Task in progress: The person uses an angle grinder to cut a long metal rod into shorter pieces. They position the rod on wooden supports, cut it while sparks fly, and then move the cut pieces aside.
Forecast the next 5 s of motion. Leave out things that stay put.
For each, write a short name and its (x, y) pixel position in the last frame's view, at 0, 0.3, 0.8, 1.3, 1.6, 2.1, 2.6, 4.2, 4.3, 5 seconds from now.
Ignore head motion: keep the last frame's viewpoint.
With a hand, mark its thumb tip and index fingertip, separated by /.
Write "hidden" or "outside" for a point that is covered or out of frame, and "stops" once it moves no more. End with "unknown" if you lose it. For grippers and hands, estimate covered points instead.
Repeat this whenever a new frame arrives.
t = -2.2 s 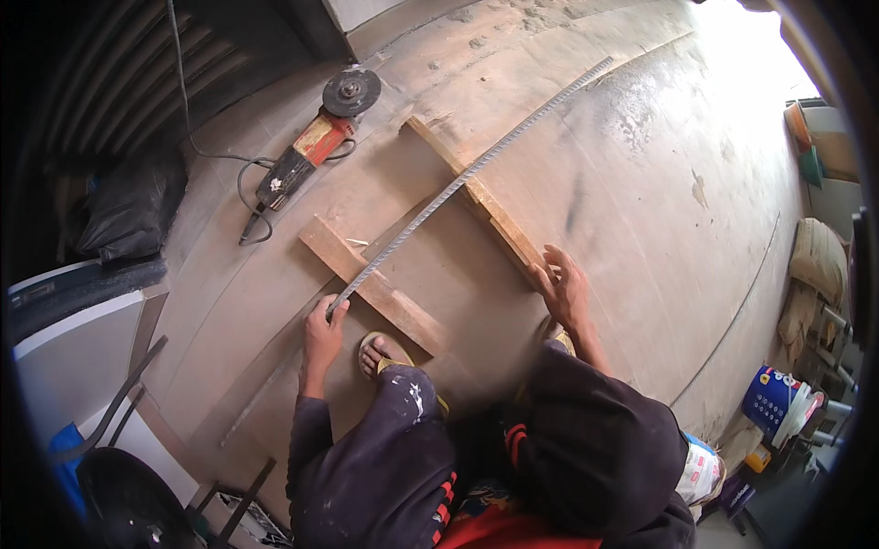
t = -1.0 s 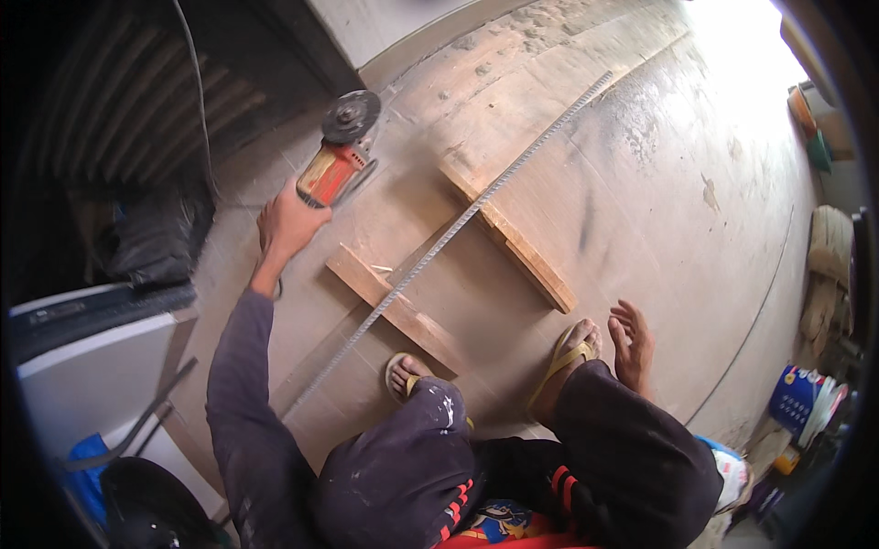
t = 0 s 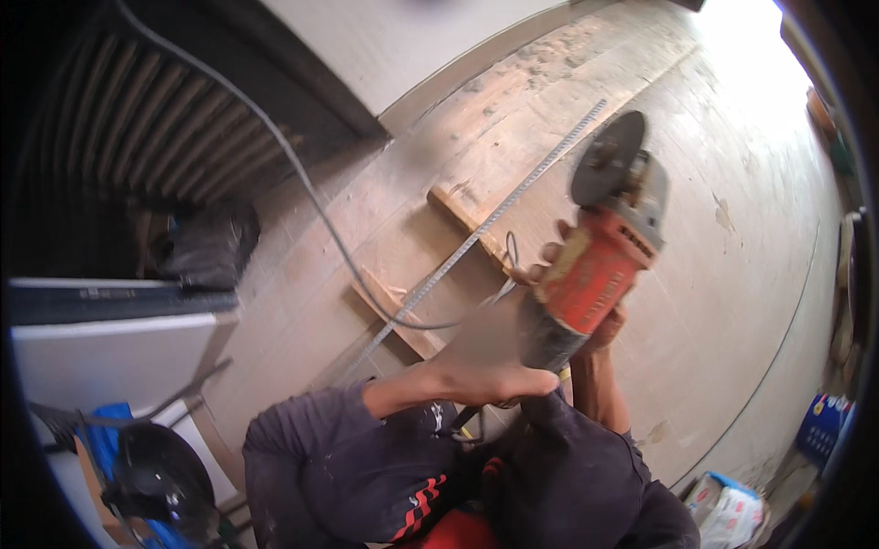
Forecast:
red corded angle grinder: (597, 261) (631, 267) (662, 286) (633, 270) (642, 279) (618, 266) (626, 222) (523, 238) (525, 237) (751, 176)
left hand: (551, 382)/(549, 294) (598, 370)/(579, 307) (636, 392)/(632, 362) (610, 371)/(597, 337) (612, 383)/(606, 336) (587, 383)/(624, 344) (606, 379)/(603, 321) (486, 313)/(477, 281) (494, 321)/(488, 292) (218, 349)/(233, 349)
right hand: (646, 286)/(558, 221) (675, 274)/(611, 226) (660, 248)/(612, 221) (671, 271)/(617, 238) (679, 282)/(617, 256) (645, 357)/(610, 246) (622, 308)/(586, 235) (523, 293)/(531, 238) (524, 293)/(532, 238) (738, 194)/(734, 187)

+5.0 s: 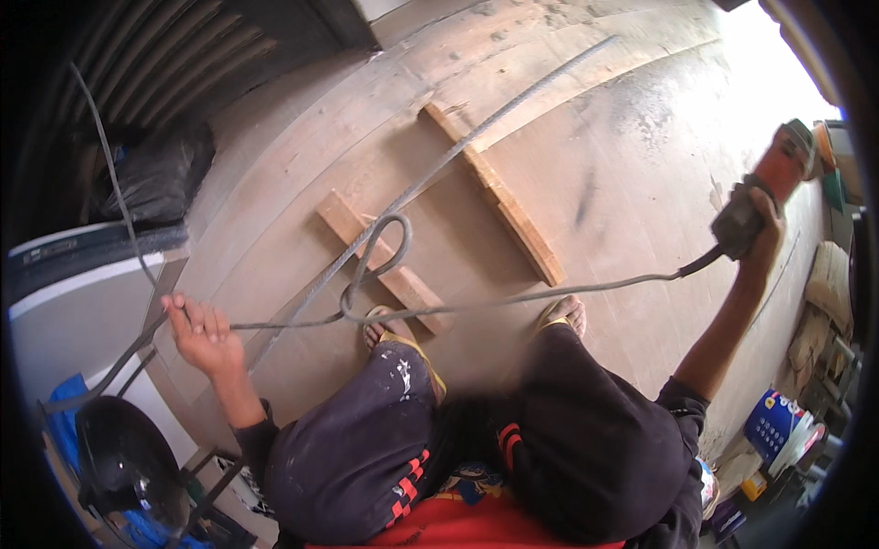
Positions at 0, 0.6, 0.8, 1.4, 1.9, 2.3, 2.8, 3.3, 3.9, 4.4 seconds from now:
red corded angle grinder: (769, 183) (780, 215) (754, 205) (533, 193) (489, 187) (479, 187) (479, 186) (479, 185) (480, 193) (445, 187)
long ribbed steel rod: (398, 203) (398, 203) (398, 203) (398, 203) (408, 199) (412, 193) (413, 193) (416, 192) (412, 191) (404, 204)
left hand: (165, 298)/(182, 297) (115, 308)/(126, 305) (133, 264)/(160, 252) (325, 220)/(326, 218) (382, 225)/(374, 220) (378, 225)/(373, 222) (387, 218)/(379, 218) (391, 212)/(377, 219) (400, 211)/(387, 196) (480, 209)/(469, 188)
right hand: (756, 194)/(750, 185) (767, 224)/(767, 222) (728, 244)/(742, 224) (552, 250)/(548, 198) (511, 236)/(514, 197) (505, 233)/(503, 190) (501, 232)/(504, 197) (501, 232)/(507, 202) (495, 238)/(503, 201) (474, 241)/(484, 200)

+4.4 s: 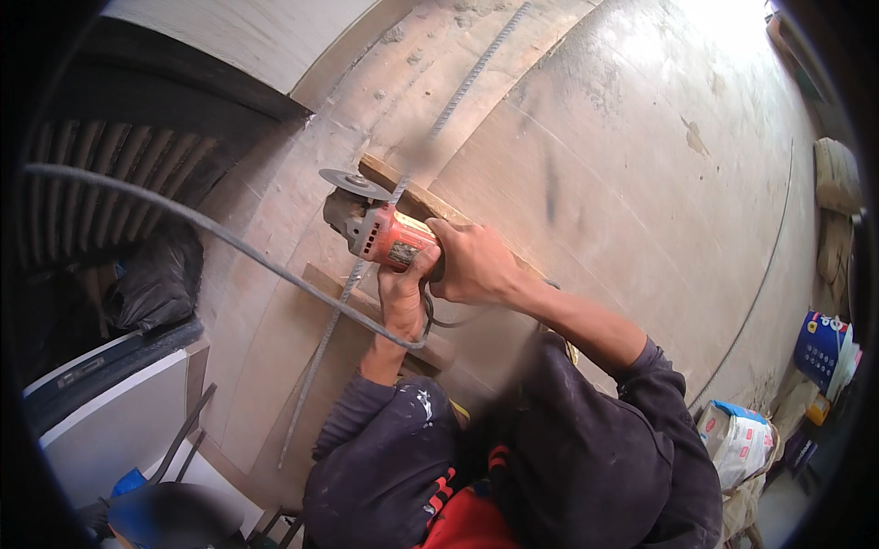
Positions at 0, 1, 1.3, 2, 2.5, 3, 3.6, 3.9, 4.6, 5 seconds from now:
red corded angle grinder: (394, 237) (428, 218) (430, 222) (430, 220) (428, 220) (429, 219) (428, 216) (430, 214) (428, 211) (420, 211)
long ribbed steel rod: (360, 268) (373, 244) stops
left hand: (430, 251)/(419, 230) (368, 258)/(363, 261) (369, 260)/(358, 259) (369, 261)/(359, 258) (368, 262)/(358, 258) (368, 262)/(358, 256) (367, 265)/(358, 262) stops
right hand: (439, 280)/(438, 236) (463, 260)/(458, 218) (466, 261)/(461, 221) (464, 261)/(464, 221) (463, 261)/(464, 223) (462, 260)/(470, 228) (459, 259)/(472, 231) (461, 259)/(471, 229) (456, 256)/(465, 225) (454, 254)/(467, 227)

